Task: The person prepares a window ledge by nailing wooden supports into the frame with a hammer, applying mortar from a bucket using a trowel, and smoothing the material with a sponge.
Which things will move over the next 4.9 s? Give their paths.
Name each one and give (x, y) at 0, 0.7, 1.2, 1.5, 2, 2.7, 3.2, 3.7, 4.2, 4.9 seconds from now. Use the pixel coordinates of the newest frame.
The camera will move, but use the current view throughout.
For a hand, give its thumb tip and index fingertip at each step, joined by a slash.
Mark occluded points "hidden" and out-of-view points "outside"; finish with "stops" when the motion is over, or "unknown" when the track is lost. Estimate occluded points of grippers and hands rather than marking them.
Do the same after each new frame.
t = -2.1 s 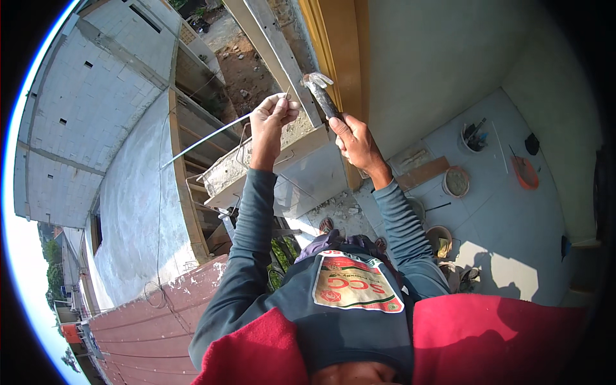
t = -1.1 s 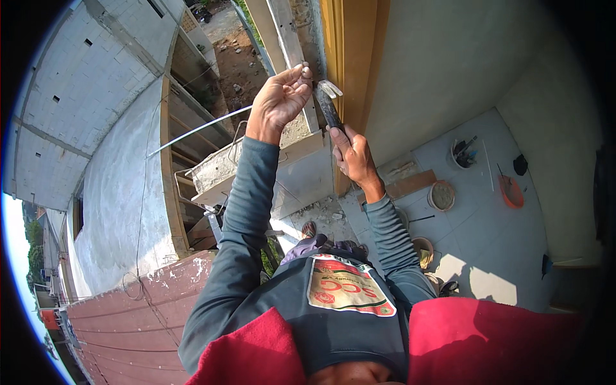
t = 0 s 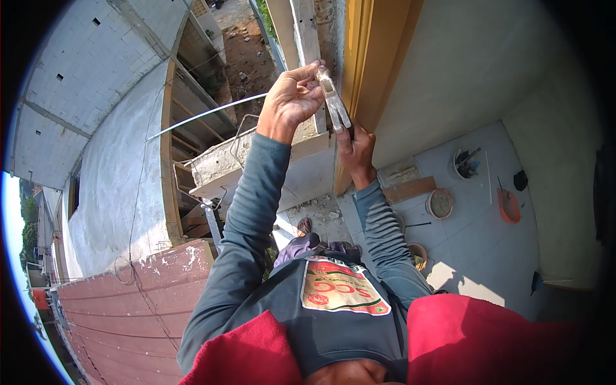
claw hammer: (338, 108) (344, 160) (354, 142) (349, 140) (360, 125) (341, 124) (335, 129) (338, 110) (375, 164) (380, 196)
left hand: (312, 64)/(316, 65) (313, 65)/(318, 65) (314, 63)/(319, 65) (313, 65)/(317, 64) (310, 66)/(316, 65) (303, 55)/(297, 40) (305, 58)/(301, 43) (309, 57)/(304, 44) (298, 53)/(286, 40) (301, 40)/(304, 27)
right hand: (333, 132)/(339, 131) (335, 146)/(344, 136) (337, 146)/(347, 136) (335, 142)/(344, 136) (346, 139)/(353, 144) (333, 135)/(342, 134) (327, 140)/(336, 139) (334, 129)/(342, 130) (369, 176)/(373, 177) (378, 208)/(375, 222)

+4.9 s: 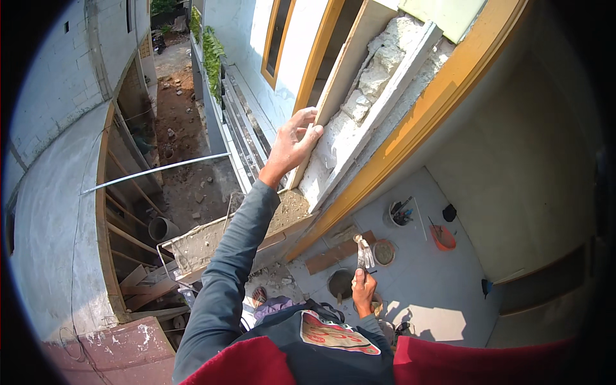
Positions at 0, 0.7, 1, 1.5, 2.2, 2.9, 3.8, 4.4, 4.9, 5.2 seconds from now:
claw hammer: (363, 260) (375, 285) (383, 287) (375, 316) (353, 327) (374, 342) (373, 321) (373, 321) hidden hidden
black mortar bucket: (342, 284) (342, 284) (342, 284) (342, 284) (342, 284) (342, 284) (337, 284) (334, 284) (323, 287) (323, 288)
rounded trowel with wooden handle: (340, 295) (340, 295) (340, 295) (340, 295) (340, 295) (340, 295) (335, 292) (330, 297) stops
left hand: (320, 127)/(318, 113) (355, 163)/(347, 131) (353, 158)/(341, 123) (307, 297)/(305, 278) (302, 315)/(300, 305) (293, 332)/(280, 329) (319, 284)/(315, 279) (313, 292)/(312, 287) (298, 291)/(295, 286) (299, 292)/(290, 286)
right hand: (359, 270)/(354, 281) (375, 289)/(363, 305) (379, 292)/(365, 306) (370, 317)/(366, 328) (342, 332)/(343, 338) (363, 350)/(363, 351) (330, 297)/(332, 298) (336, 295)/(337, 296) (355, 327)/(362, 328) (368, 321)/(370, 323)

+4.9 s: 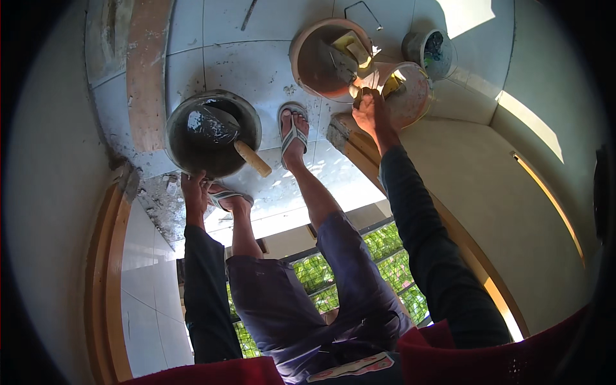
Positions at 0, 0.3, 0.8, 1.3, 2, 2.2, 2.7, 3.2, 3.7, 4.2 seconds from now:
orange water bucket: (332, 60) (332, 60) (332, 60) (332, 60) (332, 60) (332, 60) (332, 60) (332, 60) (332, 60) (345, 60)
steel trowel with pale wooden handle: (352, 82) (371, 81) (398, 58) (391, 52) (378, 48) (378, 48) (378, 48) (378, 48) (378, 48) hidden
yellow sponge: hidden hidden hidden hidden hidden hidden (319, 64) (326, 66) (349, 63) (382, 68)
left hand: (204, 171)/(194, 161) (207, 166)/(191, 166) (215, 188)/(199, 187) (240, 214)/(225, 208) (253, 212)/(238, 204) (248, 215)/(235, 208) (333, 170)/(321, 156) (313, 199)/(302, 187) (363, 106)/(362, 88) (376, 103)/(370, 92)
right hand: (352, 104)/(365, 94) (376, 110)/(383, 104) (419, 74)/(409, 51) (415, 58)/(407, 44) (322, 75)/(323, 67) (316, 74)/(318, 66) (322, 71)/(324, 67) (321, 56)/(321, 60) (345, 55)/(337, 53) (395, 79)/(376, 58)

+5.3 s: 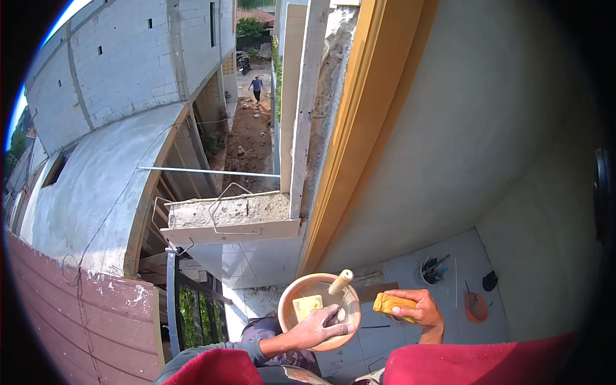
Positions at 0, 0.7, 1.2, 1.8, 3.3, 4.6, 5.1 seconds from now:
orange water bucket: (319, 312) (250, 297) (250, 291) (245, 291) (238, 290) (236, 288) (231, 287)
steel trowel with pale wooden handle: (337, 286) (266, 275) (272, 274) (267, 272) (257, 270) (255, 269) (246, 266)
yellow plastering float: (308, 309) (243, 291) (244, 284) (237, 288) (230, 285) (226, 284) (221, 283)
yellow sponge: (394, 306) outside (353, 8) (350, 19) (314, 85) (298, 127) (240, 215)
left hand: (350, 328)/(335, 324) (273, 298)/(266, 306) (269, 297)/(264, 301) (265, 296)/(261, 301) (257, 293)/(253, 298) (255, 291)/(250, 297) (246, 285)/(247, 292)
right hand: (393, 310)/(387, 294) outside (345, 2)/outside (339, 14)/outside (323, 63)/(331, 61) (298, 116)/(302, 114) (236, 222)/(243, 212)

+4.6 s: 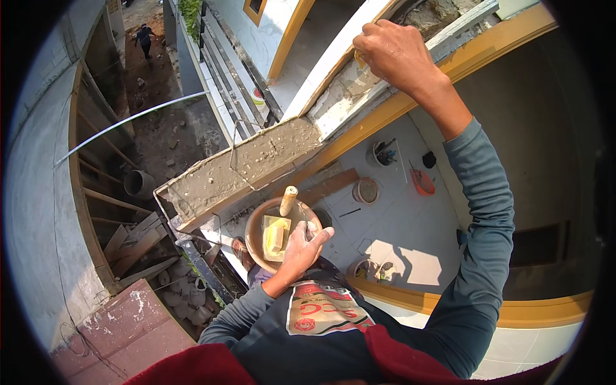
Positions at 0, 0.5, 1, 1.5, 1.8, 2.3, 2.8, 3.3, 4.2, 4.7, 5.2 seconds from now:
steel trowel with pale wooden handle: (287, 206) (278, 207) (276, 211) (282, 209) (278, 209) (278, 211) (272, 208) (280, 206) stops
yellow sponge: (362, 57) (301, 162) (332, 105) (335, 121) (337, 133) (205, 177) (304, 114) hidden hidden hidden outside
right hand: (364, 46)/(366, 43) (303, 173)/(300, 158) (337, 105)/(333, 97) (352, 90)/(353, 91) (324, 139)/(322, 126) (204, 184)/(208, 172) (298, 121)/(298, 109) (356, 64)/(358, 63) (353, 87)/(355, 83) (308, 115)/(317, 106) outside

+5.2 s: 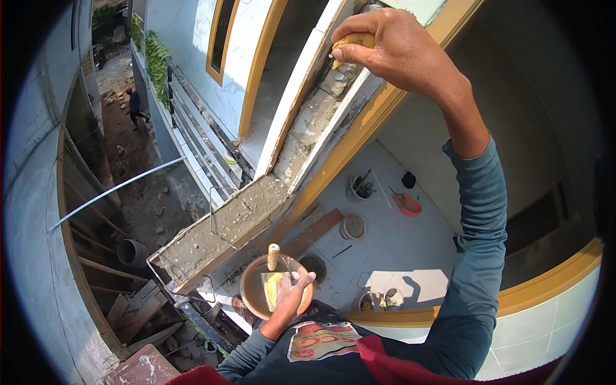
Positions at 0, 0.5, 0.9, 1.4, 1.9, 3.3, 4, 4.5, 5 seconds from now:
orange water bucket: (276, 287) (277, 288) (279, 282) (280, 281) (283, 281) (298, 278) (310, 274) (321, 277) (307, 282)
steel trowel with pale wooden handle: (272, 262) (273, 262) (277, 258) (279, 256) (282, 257) (296, 253) (307, 248) (312, 246) (300, 253)
yellow plastering float: (274, 289) (275, 288) (277, 282) (278, 281) (282, 279) (299, 276) (309, 272) (302, 274) (289, 281)
yellow sponge: (352, 44) outside (395, 1) hidden hidden (402, 252) (341, 249) (388, 169) (446, 24)
left hand: (310, 274)/(301, 282) (311, 273)/(302, 281) (311, 270)/(301, 279) (316, 270)/(304, 276) (317, 270)/(306, 278) (318, 267)/(310, 272) (328, 264)/(323, 264) (334, 256)/(326, 260) (325, 258)/(316, 264)
right hand: (343, 47)/(343, 38) outside/(392, 1) (394, 3)/(395, 5) (400, 5)/(400, 7) (410, 8)/(409, 9) (390, 248)/(385, 252) (337, 256)/(331, 238) (313, 267)/(304, 259) (455, 29)/(443, 14)

